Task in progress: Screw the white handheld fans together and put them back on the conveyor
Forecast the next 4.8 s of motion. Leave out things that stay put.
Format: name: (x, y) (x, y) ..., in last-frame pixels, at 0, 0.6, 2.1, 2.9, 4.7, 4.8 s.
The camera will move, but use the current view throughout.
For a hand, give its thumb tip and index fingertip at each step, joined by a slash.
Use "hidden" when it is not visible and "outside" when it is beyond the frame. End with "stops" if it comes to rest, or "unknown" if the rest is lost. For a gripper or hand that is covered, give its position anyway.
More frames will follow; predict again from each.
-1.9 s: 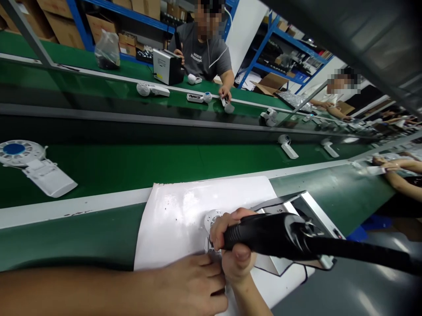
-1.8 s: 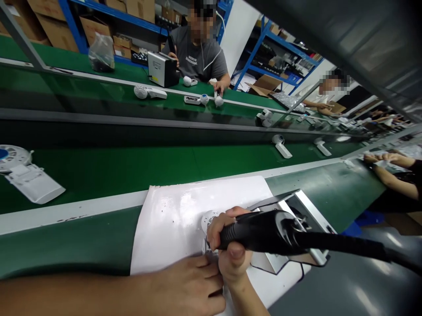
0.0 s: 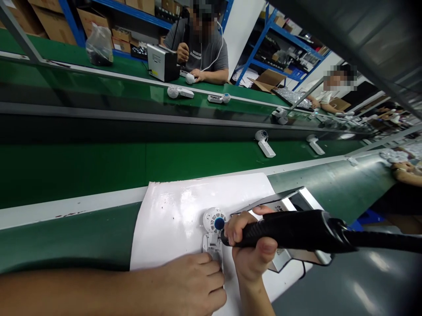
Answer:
black electric screwdriver: (287, 231) (337, 262) (338, 265) (283, 269) outside outside
white handheld fan with blue center: (213, 241) (213, 241) (213, 242) (211, 242) (29, 159) (29, 159)
white handheld fan with blue center: (264, 144) (264, 144) (264, 144) (264, 144) (192, 147) (186, 146)
left hand: (222, 308)/(213, 300) (219, 309)/(211, 304) (217, 308)/(211, 302) (217, 307)/(213, 300) (185, 170)/(186, 162) (192, 169)/(187, 164)
right hand: (276, 243)/(256, 215) outside/(341, 235) outside/(350, 254) (297, 310)/(256, 239) unknown

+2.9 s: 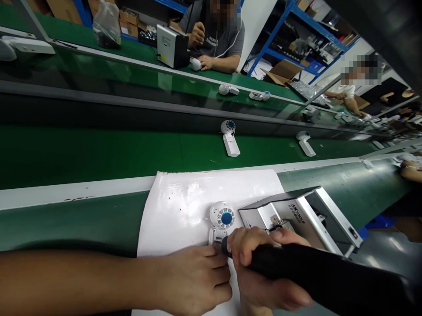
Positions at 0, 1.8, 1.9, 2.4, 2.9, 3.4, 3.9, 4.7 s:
black electric screwdriver: (310, 272) outside outside outside (336, 251) (288, 223) (399, 284) (328, 245)
white handheld fan with blue center: (219, 235) (35, 131) (35, 131) (35, 131) (35, 131) (35, 131) hidden hidden
white handheld fan with blue center: (229, 139) (206, 134) (199, 134) (228, 210) (219, 231) (216, 231) (223, 234) (220, 233)
left hand: (222, 298)/(218, 291) (194, 161)/(195, 153) (200, 161)/(196, 155) (223, 251)/(216, 252) (225, 296)/(217, 283) (222, 294)/(217, 287) (224, 299)/(214, 291) (220, 296)/(215, 288)

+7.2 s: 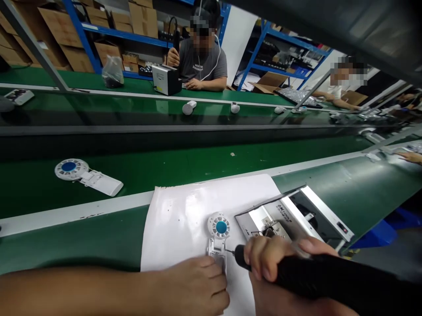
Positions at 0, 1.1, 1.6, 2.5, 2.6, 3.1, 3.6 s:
black electric screwdriver: (320, 281) hidden (312, 276) (336, 259) (360, 272) (319, 286) (300, 266)
left hand: outside/(217, 304) (225, 315)/(216, 305) (225, 314)/(218, 305) (225, 311)/(217, 303) stops

